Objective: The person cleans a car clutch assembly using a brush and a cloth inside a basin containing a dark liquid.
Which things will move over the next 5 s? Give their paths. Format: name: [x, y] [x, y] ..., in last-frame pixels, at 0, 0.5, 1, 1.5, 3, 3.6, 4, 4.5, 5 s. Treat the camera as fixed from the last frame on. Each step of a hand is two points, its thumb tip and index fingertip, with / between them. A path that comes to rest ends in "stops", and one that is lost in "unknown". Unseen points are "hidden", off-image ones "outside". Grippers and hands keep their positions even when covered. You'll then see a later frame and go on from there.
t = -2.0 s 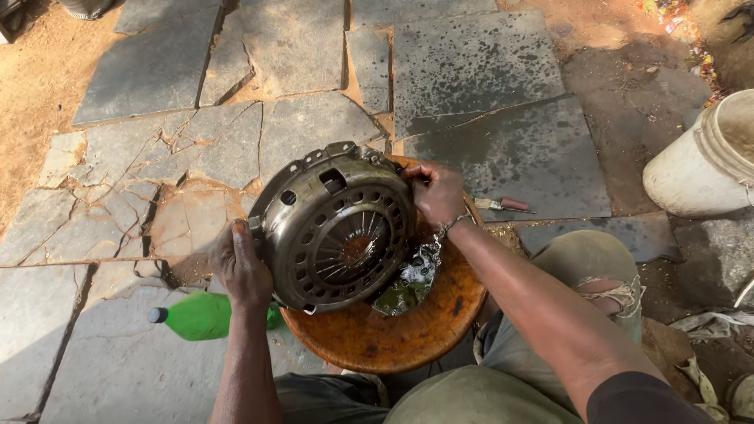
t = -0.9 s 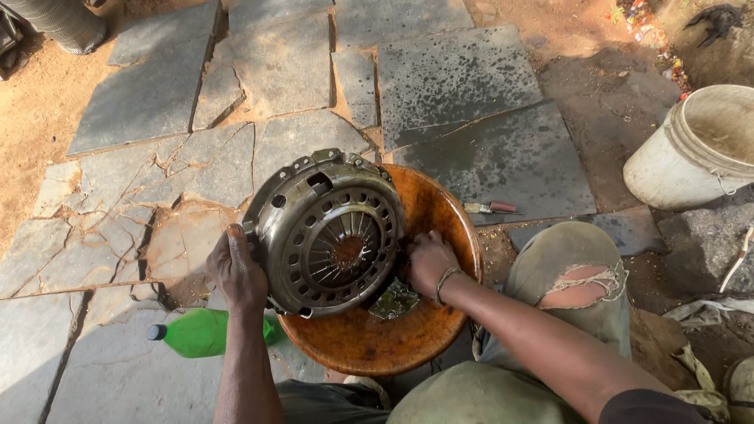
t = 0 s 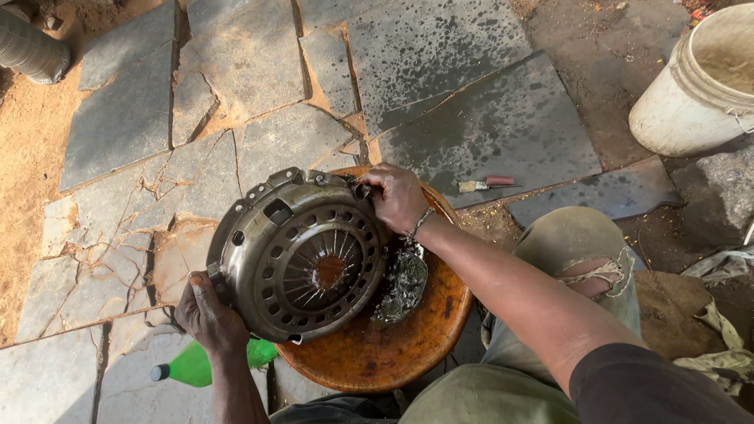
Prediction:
round metal clutch pressure plate: [302, 256] [302, 261] [305, 265] [303, 253] [268, 278] [262, 279] [263, 276] [267, 280] [266, 283]
small dark oily cloth: [365, 191] [373, 193] [387, 221] [387, 198] [270, 282] [307, 308] [289, 296] [354, 309] [347, 284]
left hand: [193, 275]/[222, 284] [195, 276]/[224, 289] [195, 276]/[227, 282] [192, 277]/[223, 289] [171, 288]/[206, 298] [166, 291]/[202, 301] [166, 291]/[201, 297] stops
right hand: [370, 185]/[360, 180] [381, 200]/[366, 186] [395, 211]/[378, 202] [392, 214]/[381, 200] [299, 275]/[284, 276] [327, 316]/[317, 318] [321, 312]/[306, 313] [356, 314]/[346, 314] [408, 286]/[403, 283]

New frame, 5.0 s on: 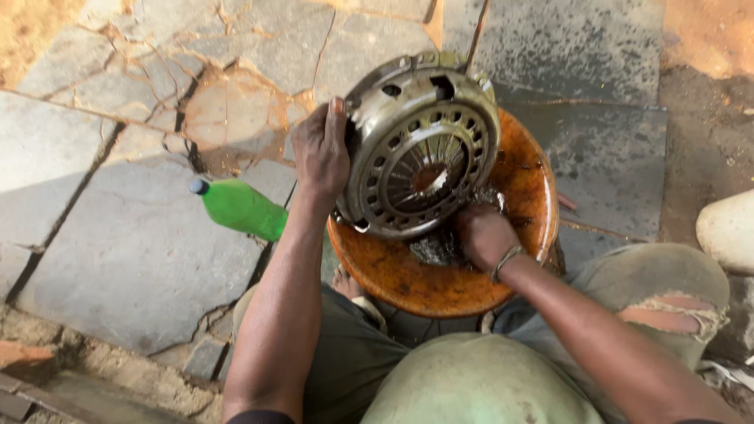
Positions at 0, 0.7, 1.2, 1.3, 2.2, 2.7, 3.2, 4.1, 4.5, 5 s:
small dark oily cloth: [436, 202] [463, 159] [441, 196] [435, 203] [434, 243] [422, 246] [443, 145] [466, 164] [470, 199] [469, 180]
right hand: [472, 237]/[467, 232] [466, 170]/[472, 162] [443, 197]/[447, 192] [431, 211]/[430, 205] [451, 243]/[444, 232] [432, 265]/[428, 250] [450, 161]/[443, 154] [472, 157]/[464, 157] [480, 194]/[478, 188] [483, 176]/[479, 171]

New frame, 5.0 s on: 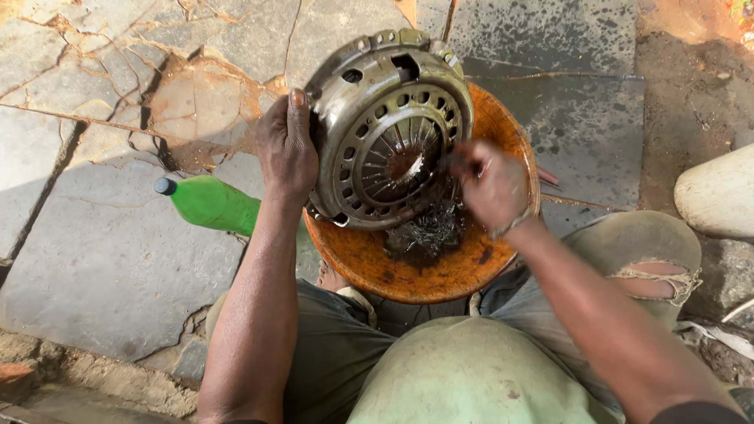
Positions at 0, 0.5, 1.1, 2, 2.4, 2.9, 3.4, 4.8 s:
round metal clutch pressure plate: [389, 131] [384, 127] [385, 134] [388, 131] [386, 151] [390, 159] [382, 154] [391, 134]
small dark oily cloth: [448, 171] [440, 110] [447, 115] [451, 183] [371, 83] [356, 105] [344, 106] [342, 116]
left hand: [297, 91]/[308, 126] [299, 94]/[308, 125] [304, 99]/[307, 132] [303, 92]/[323, 113] [309, 96]/[324, 126] [301, 97]/[324, 132] [331, 111]/[330, 135] [342, 132]/[338, 108]
right hand: [462, 165]/[457, 160] [461, 133]/[460, 125] [448, 110]/[446, 111] [463, 180]/[445, 167] [400, 78]/[382, 69] [365, 110]/[349, 107] [355, 127]/[343, 37] [385, 73]/[383, 56]

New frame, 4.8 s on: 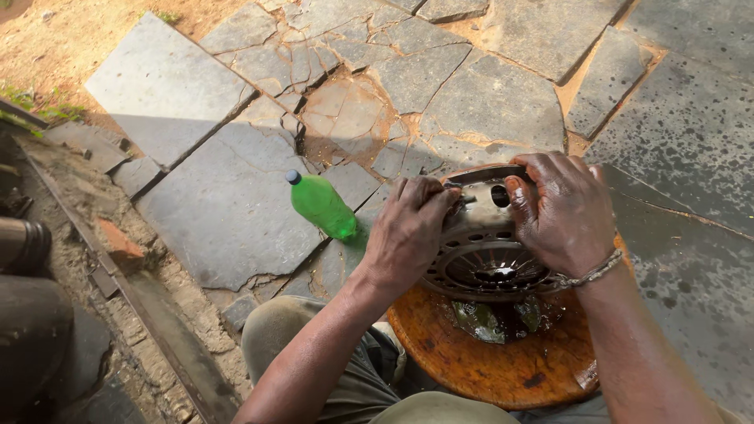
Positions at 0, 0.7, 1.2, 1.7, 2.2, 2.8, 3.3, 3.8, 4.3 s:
round metal clutch pressure plate: [495, 236] [494, 245] [491, 240] [488, 236] [489, 236] [486, 234] [481, 230] stops
small dark oily cloth: [456, 200] [488, 187] [432, 209] [396, 205] [392, 235] [385, 242] [380, 235] [383, 242] [383, 242]
left hand: [449, 214]/[456, 192] [478, 222]/[487, 196] [456, 257]/[435, 222] [399, 215]/[396, 199] [402, 248]/[406, 239] [392, 246]/[395, 241] [392, 237]/[392, 235] [391, 254]/[398, 247] [392, 255]/[401, 255]
right hand: [516, 180]/[523, 162] [516, 183]/[520, 167] [519, 185]/[521, 170] [518, 182]/[520, 168] [518, 180]/[520, 162] [522, 173]/[525, 163] [521, 166]/[523, 159] stops

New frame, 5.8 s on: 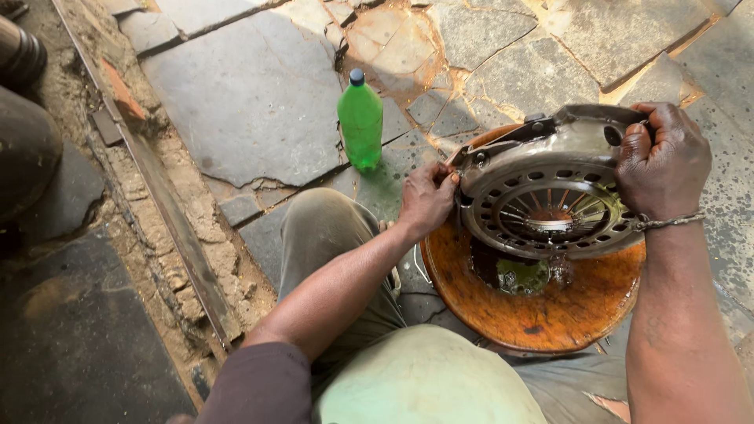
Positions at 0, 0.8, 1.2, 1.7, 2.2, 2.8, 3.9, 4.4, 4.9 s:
round metal clutch pressure plate: [554, 183] [554, 178] [568, 175] [580, 193] [586, 207] [590, 207] [593, 200] [587, 193] [574, 191]
small dark oily cloth: [452, 167] [501, 265] [522, 255] [488, 263] [529, 299] [664, 261] [507, 289] [619, 275] [671, 144]
left hand: [456, 174]/[453, 176] [492, 255]/[494, 250] [556, 141]/[531, 113] [563, 118]/[537, 143] [566, 119]/[538, 148] [577, 119]/[539, 145] [576, 119]/[541, 143] [569, 118]/[541, 143] [564, 114]/[537, 138]
right hand: [638, 132]/[635, 124] [643, 123]/[637, 114] [638, 129]/[636, 112] [492, 273]/[490, 258] [512, 318]/[527, 301] [637, 256]/[646, 251] [508, 300]/[516, 296] [614, 283]/[615, 271] [671, 137]/[664, 118]

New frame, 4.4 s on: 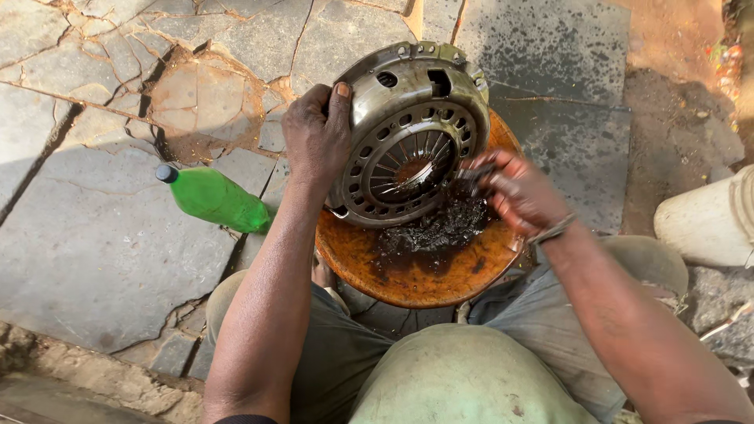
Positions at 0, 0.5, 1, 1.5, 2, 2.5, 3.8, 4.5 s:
round metal clutch pressure plate: [405, 134] [395, 139] [396, 138] [395, 134] [398, 129] [370, 177] [446, 114] [408, 134]
small dark oily cloth: [471, 180] [420, 66] [451, 69] [434, 117] [445, 221] [435, 235] stops
red-handled paintbrush: [534, 200] [534, 200] [534, 200] [534, 200] [534, 200] [534, 200] [536, 206] [478, 205]
left hand: [344, 85]/[342, 118] [338, 84]/[337, 115] [336, 87]/[340, 118] [337, 85]/[340, 120] [328, 84]/[329, 117] [321, 126]/[326, 158] [374, 74]/[363, 111] [340, 83]/[337, 117]
right hand: [479, 181]/[474, 171] [426, 50]/[407, 41] [439, 63]/[442, 59] [437, 98]/[437, 94] [471, 216]/[465, 209] [524, 237]/[520, 235] [554, 205]/[540, 191] [464, 207]/[463, 202]

